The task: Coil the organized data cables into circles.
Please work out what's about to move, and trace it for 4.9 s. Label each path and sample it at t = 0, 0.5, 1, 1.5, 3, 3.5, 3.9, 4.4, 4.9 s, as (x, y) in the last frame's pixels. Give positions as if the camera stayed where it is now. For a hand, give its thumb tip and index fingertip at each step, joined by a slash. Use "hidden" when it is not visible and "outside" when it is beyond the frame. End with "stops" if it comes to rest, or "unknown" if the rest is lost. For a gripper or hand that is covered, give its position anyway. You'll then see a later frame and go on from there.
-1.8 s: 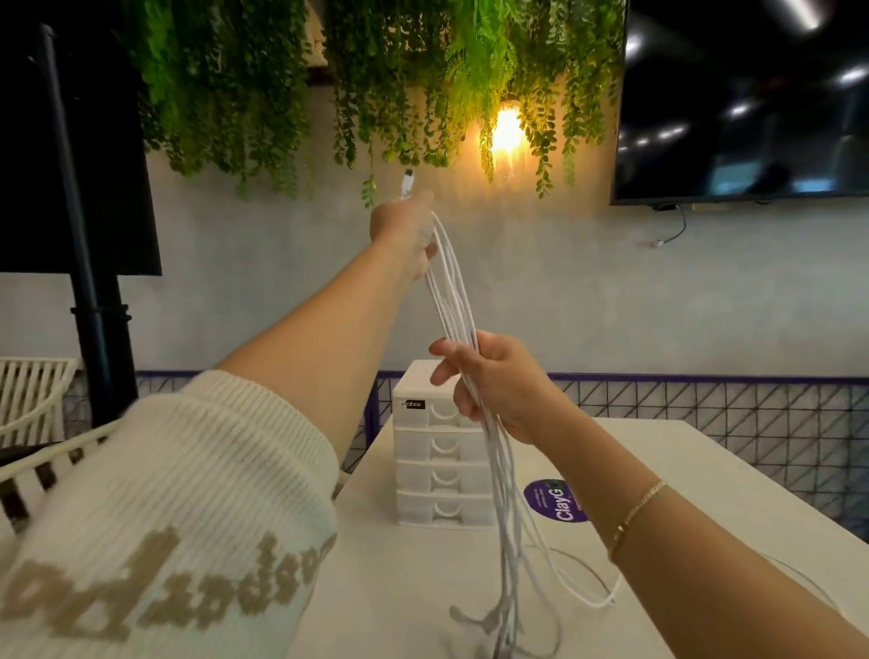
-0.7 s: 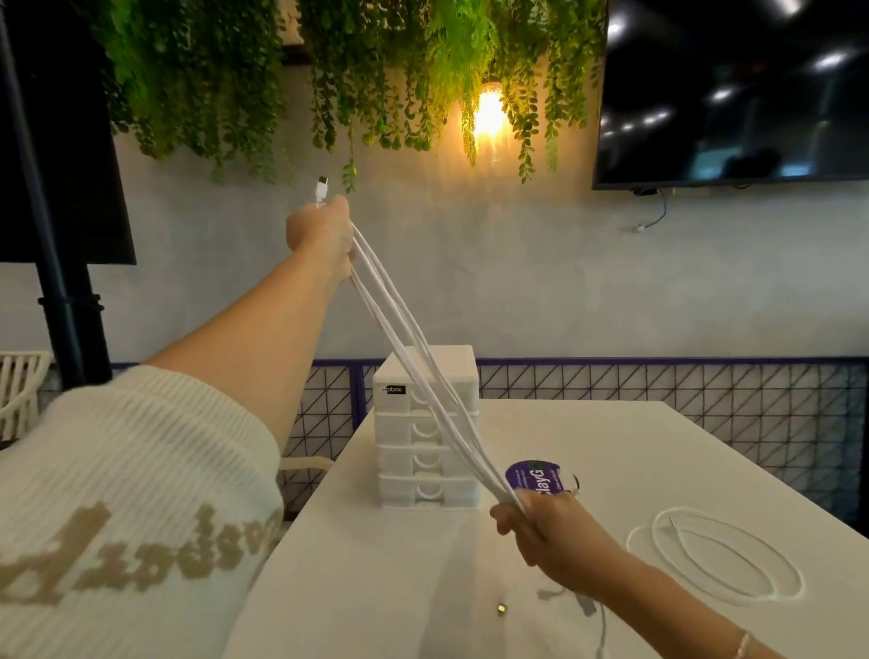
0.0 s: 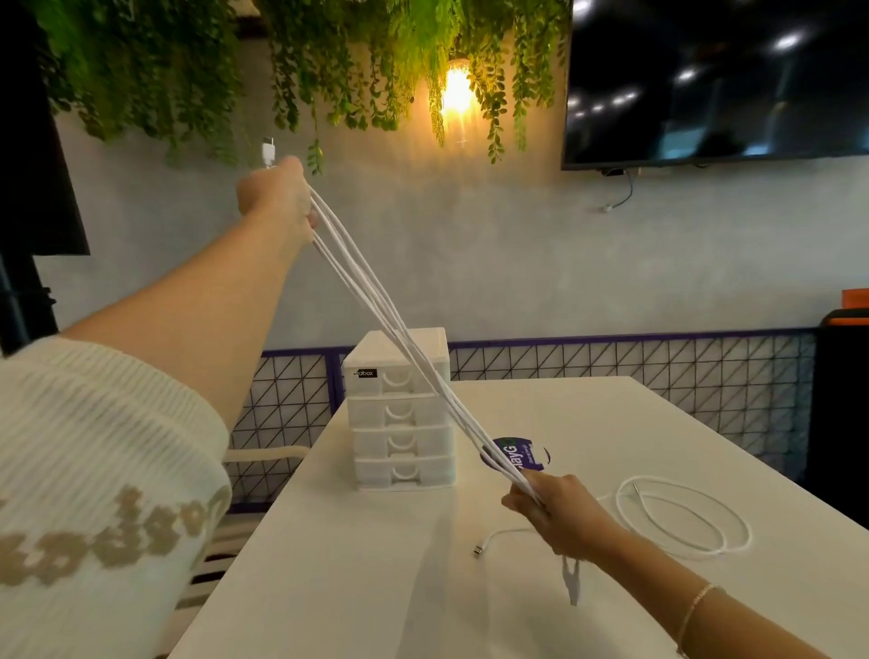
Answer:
bundle of white data cables: (428, 370) (422, 355) (429, 354) (425, 345) (520, 290) (511, 377) (511, 486) (487, 482) (404, 493)
left hand: (293, 176)/(294, 178) (297, 166)/(303, 170) (298, 146)/(305, 146) (323, 133)/(334, 138) (449, 315)/(436, 336) (346, 410)/(333, 431) (365, 481)/(362, 496) (384, 465)/(371, 492) (405, 478)/(396, 516)
right hand: (502, 492)/(509, 503) (502, 492)/(531, 506) (508, 510)/(539, 508) (525, 546)/(573, 531) (559, 236)/(573, 270) (614, 323)/(632, 348) (625, 442)/(656, 471) (518, 427)/(530, 429) (395, 462)/(431, 500)

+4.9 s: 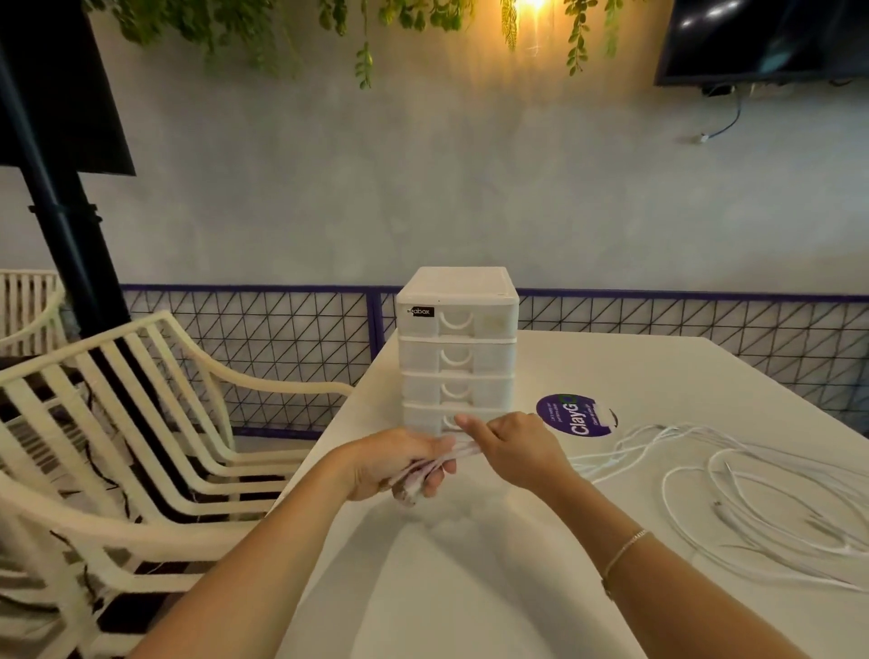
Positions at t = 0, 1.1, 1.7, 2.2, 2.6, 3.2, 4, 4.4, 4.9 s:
bundle of white data cables: (464, 450) (498, 469) (526, 455) (537, 455) (537, 452) (540, 471) (529, 437) (551, 429) (498, 457)
left hand: (467, 434)/(454, 473) (488, 503)/(516, 515) (520, 455)/(556, 480) (517, 473)/(552, 479) (523, 472)/(559, 453) (570, 427)/(606, 465) (515, 379)/(549, 469) (595, 444)/(633, 493) (571, 433)/(588, 400)
right hand: (454, 414)/(495, 461) (479, 414)/(527, 442) (502, 399)/(561, 420) (502, 410)/(545, 419) (503, 393)/(550, 403) (489, 381)/(556, 380) (504, 352)/(571, 380) (504, 332)/(579, 360) (491, 418)/(505, 414)

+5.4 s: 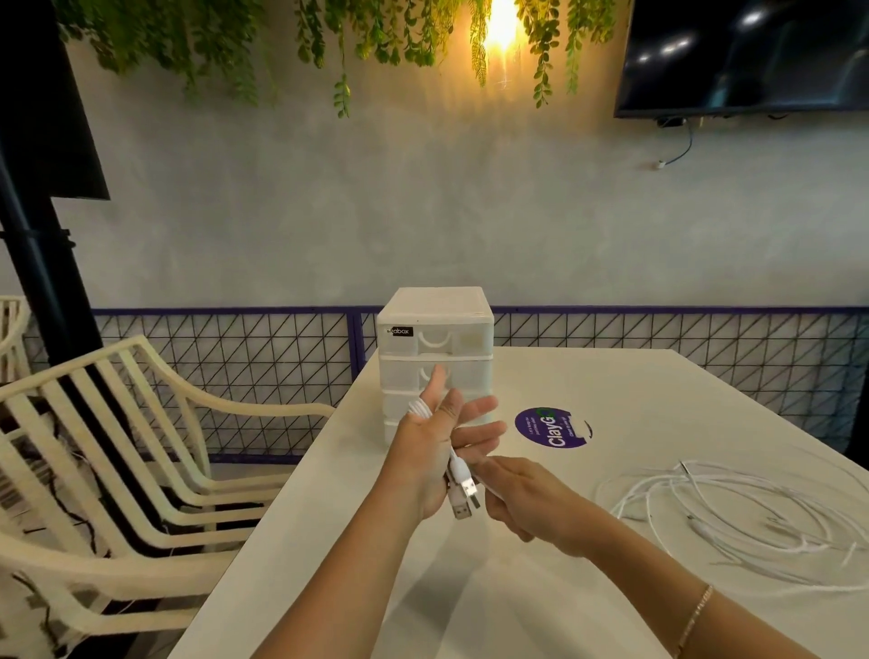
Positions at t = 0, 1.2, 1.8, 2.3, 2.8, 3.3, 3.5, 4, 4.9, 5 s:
bundle of white data cables: (455, 469) (534, 464) (513, 474) (504, 490) (484, 508) (483, 491) (470, 490) (467, 476) (482, 507) (490, 499)
left hand: (462, 385)/(446, 354) (511, 436)/(552, 542) (529, 431)/(496, 489) (499, 405)/(491, 476) (492, 397)/(476, 455) (480, 394)/(493, 429) (455, 393)/(468, 435) (435, 389)/(437, 431) (495, 409)/(502, 469) (494, 410)/(520, 480)
right hand: (468, 453)/(478, 498) (584, 390)/(587, 390) (555, 387)/(562, 421) (482, 402)/(516, 458) (501, 407)/(469, 450) (488, 413)/(464, 439) (484, 419)/(471, 456) (492, 500)/(485, 487) (488, 474)/(483, 479) (490, 474)/(488, 480)

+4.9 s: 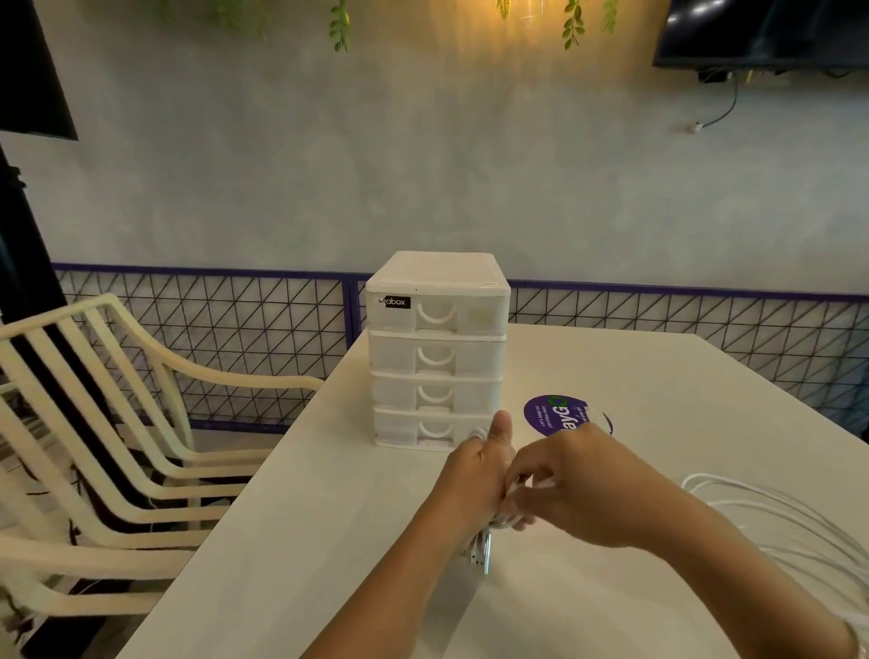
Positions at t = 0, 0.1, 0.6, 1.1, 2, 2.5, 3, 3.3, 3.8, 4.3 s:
bundle of white data cables: (489, 530) (500, 522) (529, 497) (542, 444) (510, 525) (519, 523) (491, 513) (491, 529) (475, 486) (479, 497)
left hand: (510, 404)/(516, 480) (510, 407)/(539, 498) (507, 412)/(551, 502) (548, 451)/(498, 486) (541, 438)/(511, 493) (536, 414)/(529, 501) unknown
right hand: (498, 489)/(491, 494) (501, 490)/(499, 498) (529, 515)/(515, 492) (694, 356)/(690, 331) (519, 419)/(507, 457) (470, 395)/(526, 434) (502, 415)/(503, 471) (493, 413)/(503, 479) (510, 468)/(494, 492) (515, 534)/(511, 523)

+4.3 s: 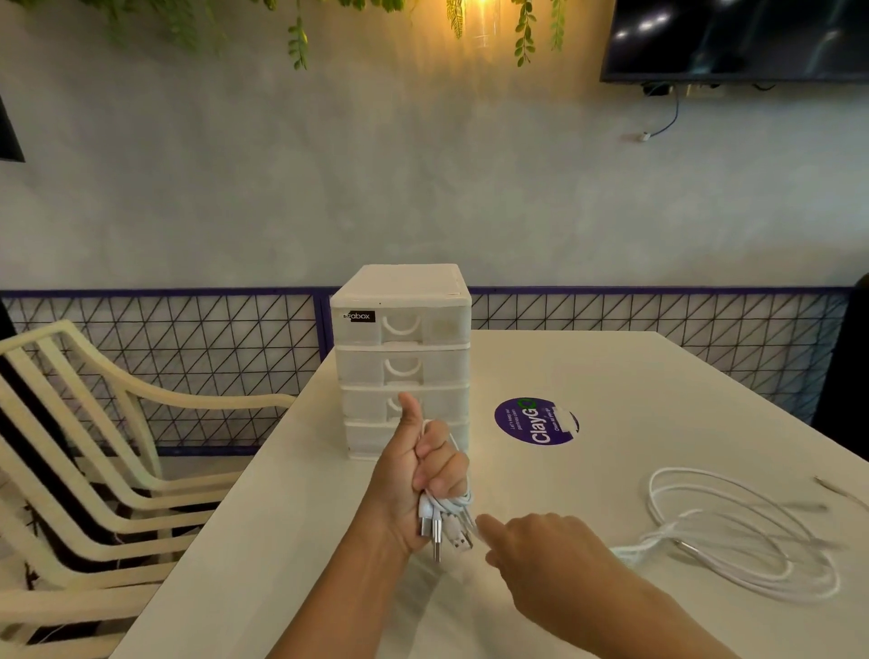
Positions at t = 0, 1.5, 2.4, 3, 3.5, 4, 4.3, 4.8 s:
bundle of white data cables: (448, 503) (505, 523) (490, 522) (476, 518) (477, 527) (481, 524) (465, 513) (451, 508)
left hand: (402, 390)/(421, 455) (553, 478)/(517, 542) (505, 444)/(484, 510) (486, 434)/(465, 488) (490, 452)/(472, 491) (484, 439)/(475, 498) (442, 409)/(450, 475) (437, 413)/(438, 465)
right hand: (485, 536)/(481, 526) (554, 344)/(601, 381) (555, 463)/(557, 458) (602, 370)/(591, 364) (437, 420)/(497, 458) (437, 402)/(504, 438) (468, 413)/(446, 452) (460, 427)/(440, 476)

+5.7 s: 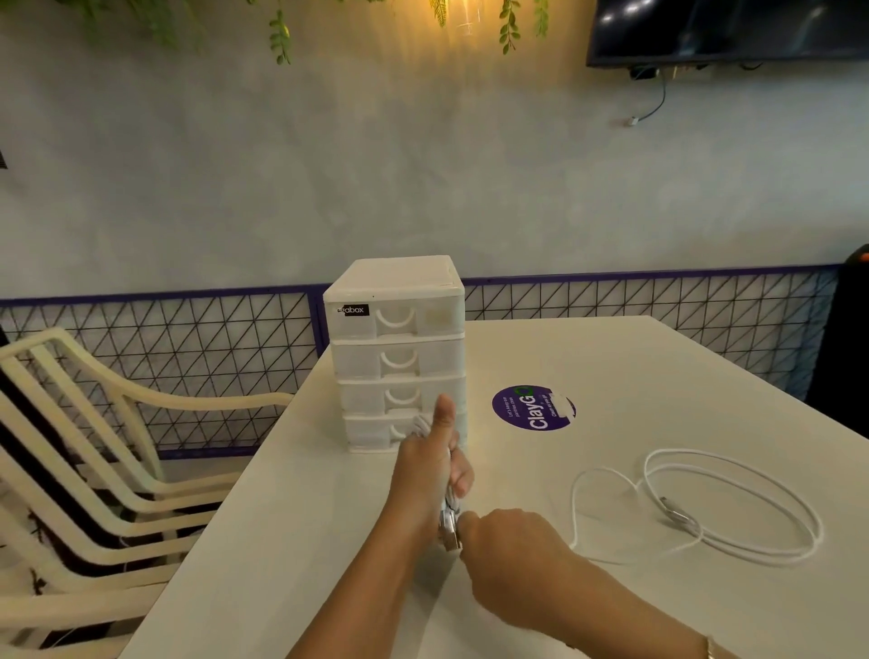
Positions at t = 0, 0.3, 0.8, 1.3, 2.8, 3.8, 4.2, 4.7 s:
bundle of white data cables: (448, 496) (460, 477) (498, 479) (498, 503) (508, 522) (486, 475) (468, 457) (472, 441)
left hand: (448, 395)/(449, 454) (512, 422)/(485, 468) (570, 534)/(545, 499) (526, 439)/(529, 499) (549, 485)/(537, 509) (440, 403)/(468, 439) (419, 391)/(449, 426) (502, 428)/(501, 442)
right hand: (473, 541)/(467, 537) (486, 513)/(482, 524) (504, 494)/(520, 498) (487, 414)/(499, 426) (496, 450)/(500, 463) (508, 415)/(482, 443) (518, 531)/(498, 488) (496, 510)/(490, 505)

